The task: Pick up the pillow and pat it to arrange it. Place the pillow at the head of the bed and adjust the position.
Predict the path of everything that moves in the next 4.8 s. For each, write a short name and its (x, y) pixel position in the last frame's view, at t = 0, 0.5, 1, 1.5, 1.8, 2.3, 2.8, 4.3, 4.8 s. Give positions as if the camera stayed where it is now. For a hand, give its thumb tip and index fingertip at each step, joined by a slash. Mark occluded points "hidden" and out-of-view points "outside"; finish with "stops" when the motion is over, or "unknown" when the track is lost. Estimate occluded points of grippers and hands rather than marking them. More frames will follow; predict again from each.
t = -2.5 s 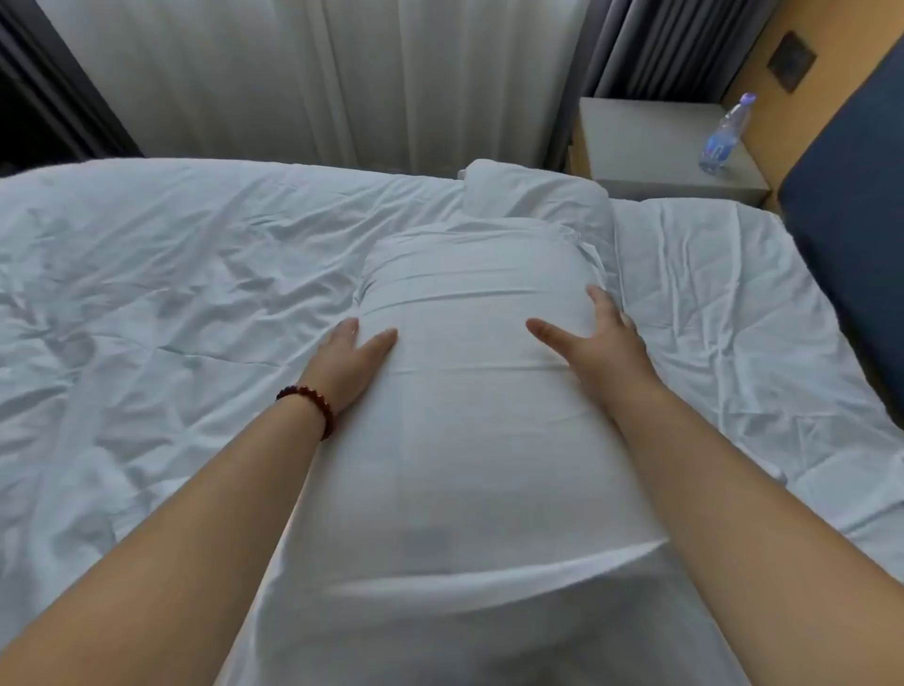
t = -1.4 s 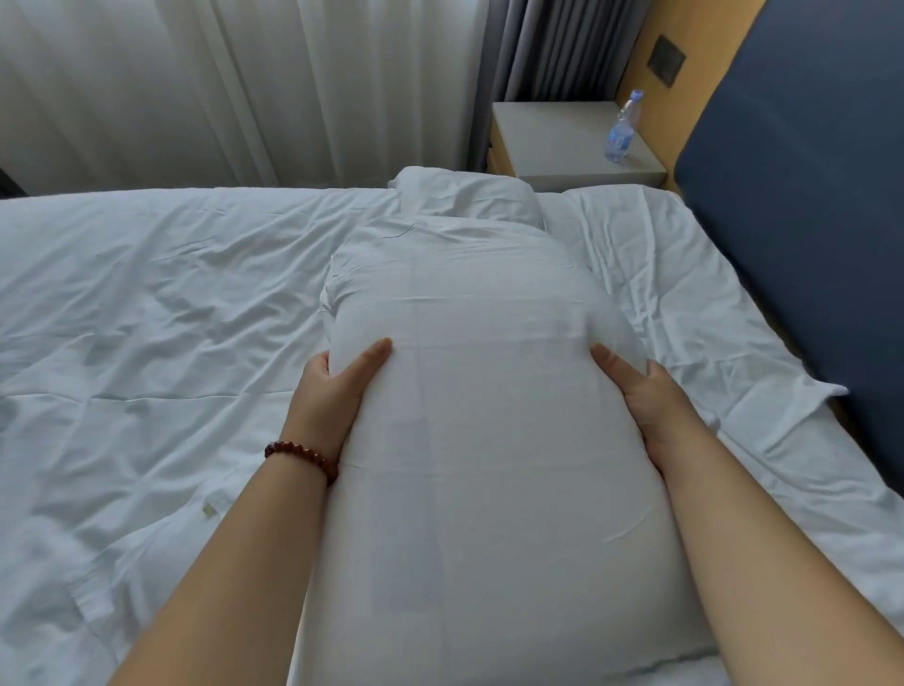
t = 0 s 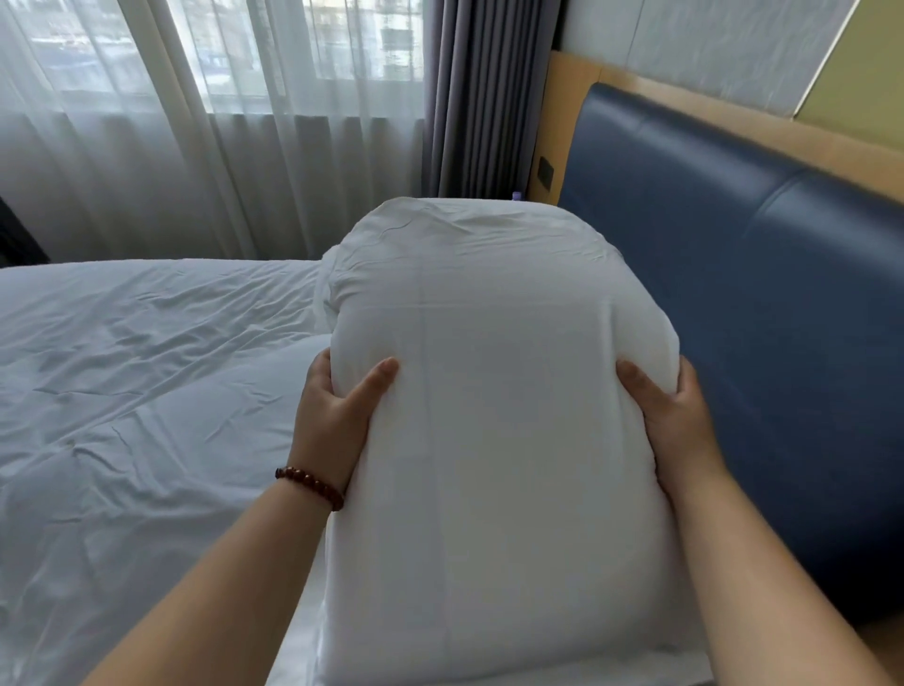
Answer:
smooth white pillow: (501, 431) (577, 338) (577, 255) (501, 263) (476, 308) (526, 274) (552, 253) (571, 145) (543, 204)
left hand: (393, 362)/(371, 343) (485, 273)/(444, 271) (494, 174)/(452, 180) (450, 217)/(433, 215) (462, 263)/(439, 255) (520, 245)/(524, 253) (599, 241)/(611, 245) (578, 62)/(563, 91) (541, 200)/(529, 192)
right hand: (621, 360)/(646, 347) (663, 260)/(676, 244) (657, 174)/(671, 165) (553, 224)/(562, 222) (497, 272)/(500, 286) (523, 252)/(547, 237) (586, 261)/(603, 259) (605, 43)/(612, 74) (559, 156)/(608, 118)

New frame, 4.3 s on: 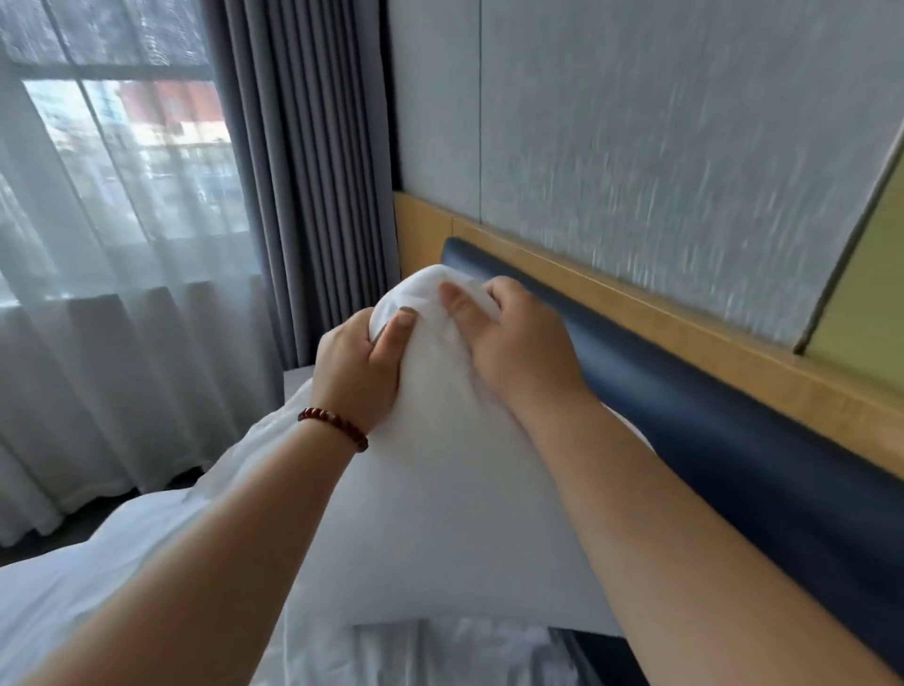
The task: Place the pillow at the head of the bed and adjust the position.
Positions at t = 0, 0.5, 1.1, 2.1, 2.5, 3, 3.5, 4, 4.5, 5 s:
smooth white pillow: (431, 474) (415, 460) (423, 494) (404, 535) (400, 531) (405, 535) (401, 532) (403, 540) (410, 545) (410, 555)
left hand: (403, 312)/(389, 351) (414, 432)/(395, 411) (366, 511)/(310, 529) (289, 548)/(250, 585) (291, 551)/(253, 576) (317, 549)/(271, 542) (388, 544)/(363, 518) (378, 591)/(367, 575) (369, 642)/(370, 647) outside
right hand: (445, 280)/(473, 317) (422, 381)/(479, 314) (424, 433)/(465, 370) (435, 450)/(480, 409) (431, 457)/(463, 413) (436, 447)/(473, 405) (448, 481)/(470, 417) (454, 514)/(458, 470) (511, 595)/(526, 584) (499, 580)/(503, 604)

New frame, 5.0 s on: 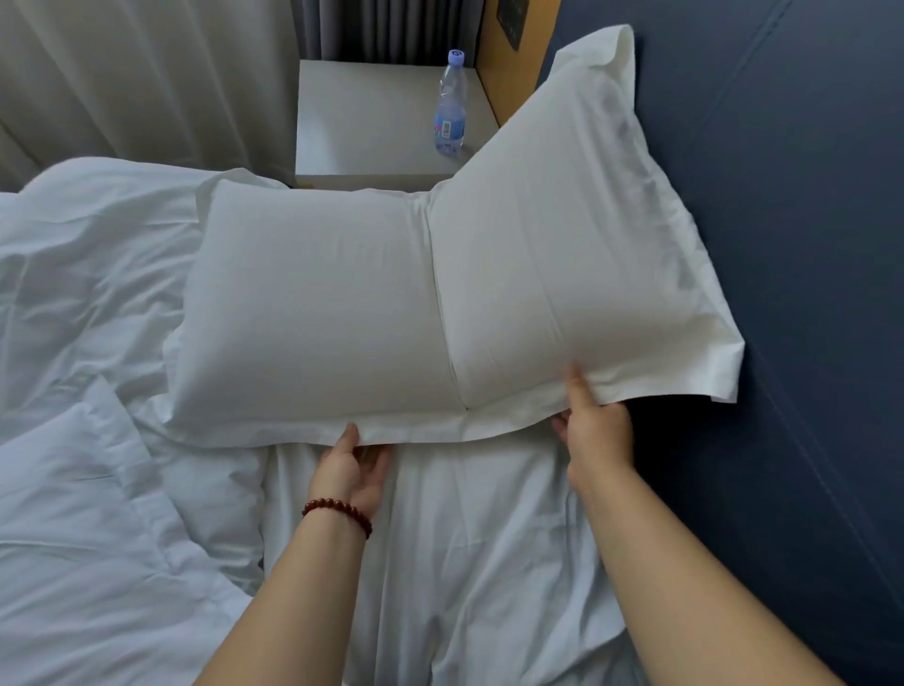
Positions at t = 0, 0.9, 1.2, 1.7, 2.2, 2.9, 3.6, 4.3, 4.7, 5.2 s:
smooth white pillow: (445, 304) (443, 299) (442, 294) (448, 310) (450, 312) (448, 309) (447, 274) (450, 276) (447, 259) (453, 250)
left hand: (358, 425)/(359, 428) (370, 240)/(355, 207) (375, 262)/(362, 227) (378, 286)/(367, 256) (379, 290)/(368, 258) (378, 290)/(367, 259) (443, 190)/(428, 169) (471, 207)/(449, 205) (511, 171)/(489, 168) (562, 119)/(542, 119)
right hand: (562, 363)/(558, 391) (391, 253)/(417, 220) (397, 276)/(421, 243) (397, 292)/(417, 255) (398, 295)/(418, 260) (398, 301)/(418, 265) (521, 118)/(528, 81) (566, 79)/(589, 54) (576, 62)/(600, 59) (576, 176)/(608, 146)

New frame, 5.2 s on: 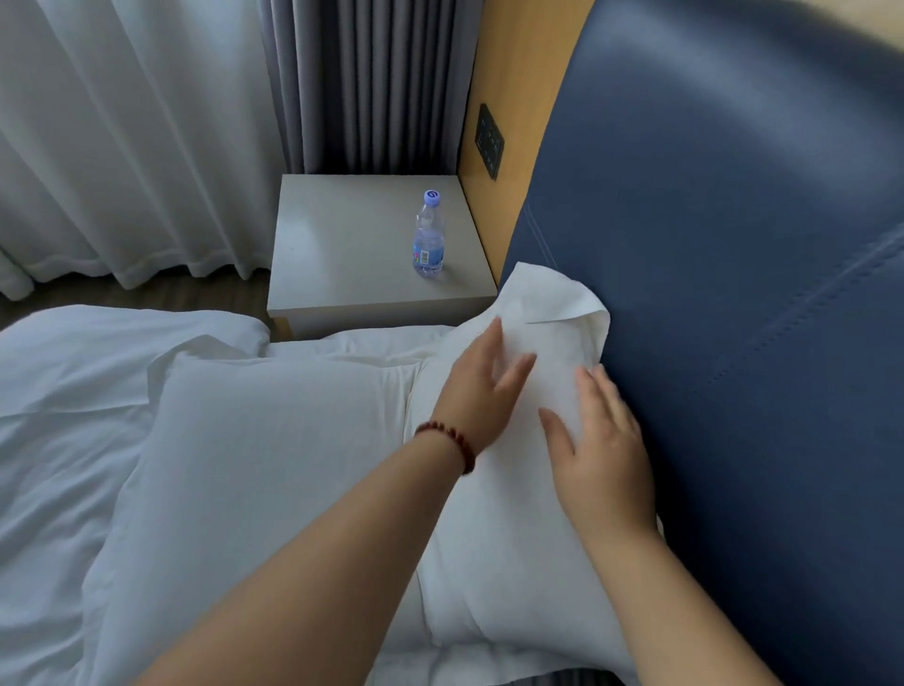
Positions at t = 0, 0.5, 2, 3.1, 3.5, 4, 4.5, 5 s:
smooth white pillow: (412, 495) (412, 480) (411, 494) (372, 529) (374, 529) (380, 534) (379, 539) (392, 551)
left hand: (530, 351)/(511, 329) (544, 244)/(549, 231) (293, 464)/(276, 418) (2, 661)/outside outside outside outside (507, 588)/(519, 584)
right hand: (548, 412)/(582, 370) (563, 406)/(590, 374) (315, 489)/(339, 433) (236, 604)/(275, 533) (269, 665)/(306, 584) outside/(321, 614) outside/(357, 623) (635, 626)/(670, 575)

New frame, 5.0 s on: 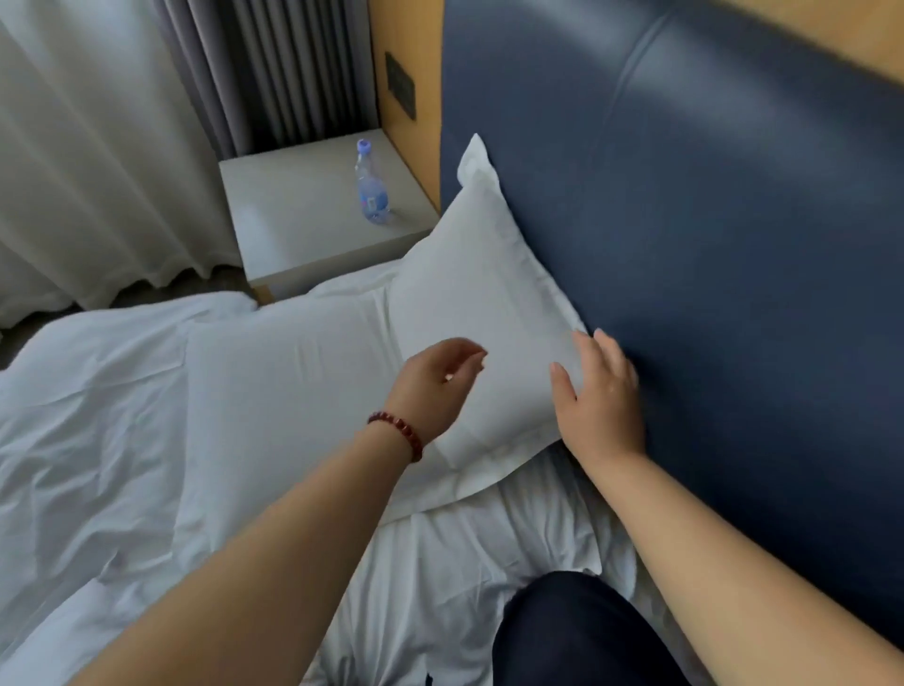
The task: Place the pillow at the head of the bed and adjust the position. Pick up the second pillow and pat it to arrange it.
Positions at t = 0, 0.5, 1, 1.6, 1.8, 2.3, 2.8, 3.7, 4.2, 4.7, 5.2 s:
smooth white pillow: (403, 382) (423, 375) (420, 359) (414, 364) (408, 361) (416, 368) (416, 384) (411, 389) (410, 378) stops
left hand: (476, 357)/(484, 357) (542, 297)/(542, 291) (491, 194)/(490, 198) (484, 198)/(474, 201) (484, 189)/(475, 201) (536, 292)/(540, 283) (511, 274)/(501, 273) (522, 276)/(517, 268) (471, 380)/(467, 357) (339, 572)/(347, 561) (342, 650)/(353, 641)
right hand: (560, 364)/(579, 336) (524, 365)/(567, 336) (528, 360)/(551, 341) (520, 358)/(543, 336) (524, 352)/(556, 330) (529, 349)/(565, 326) (549, 389)/(585, 360) (555, 402)/(603, 386) (535, 441)/(564, 421) (466, 531)/(487, 506) (426, 619)/(449, 589)

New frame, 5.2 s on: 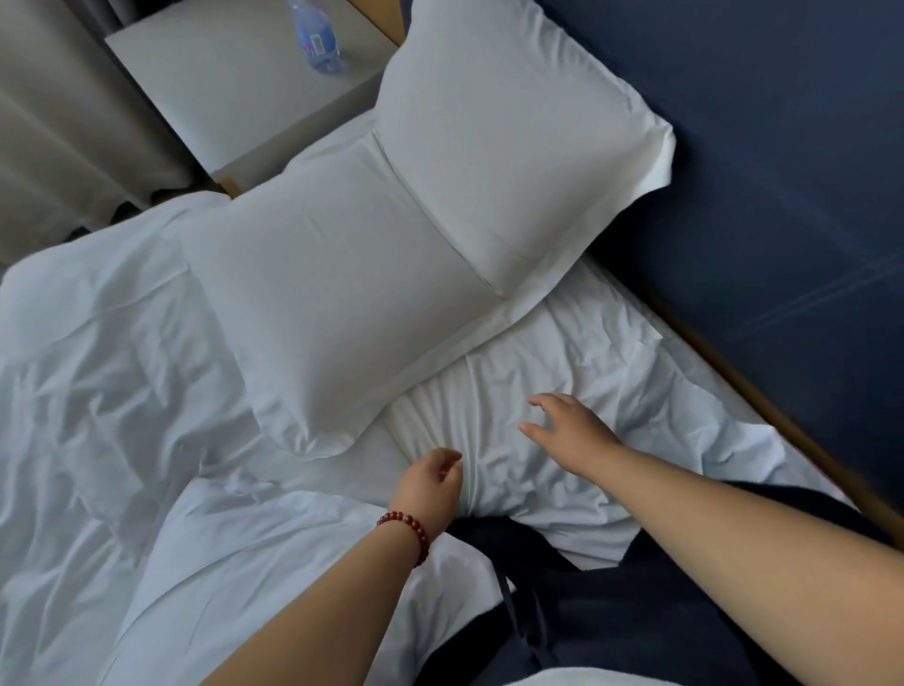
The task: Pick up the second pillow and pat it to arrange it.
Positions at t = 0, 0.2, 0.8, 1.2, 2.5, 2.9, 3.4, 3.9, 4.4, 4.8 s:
wrinkled white pillow: (268, 608) (268, 608) (268, 608) (268, 608) (268, 608) (268, 608) (268, 608) outside outside outside
left hand: (456, 461)/(460, 456) (470, 466)/(475, 462) (644, 487)/(640, 476) (780, 551)/(756, 532) outside outside outside outside outside outside
right hand: (522, 421)/(531, 397) (539, 437)/(545, 411) (713, 532)/(695, 489) (795, 558)/(759, 512) outside/(717, 643) outside outside outside outside outside

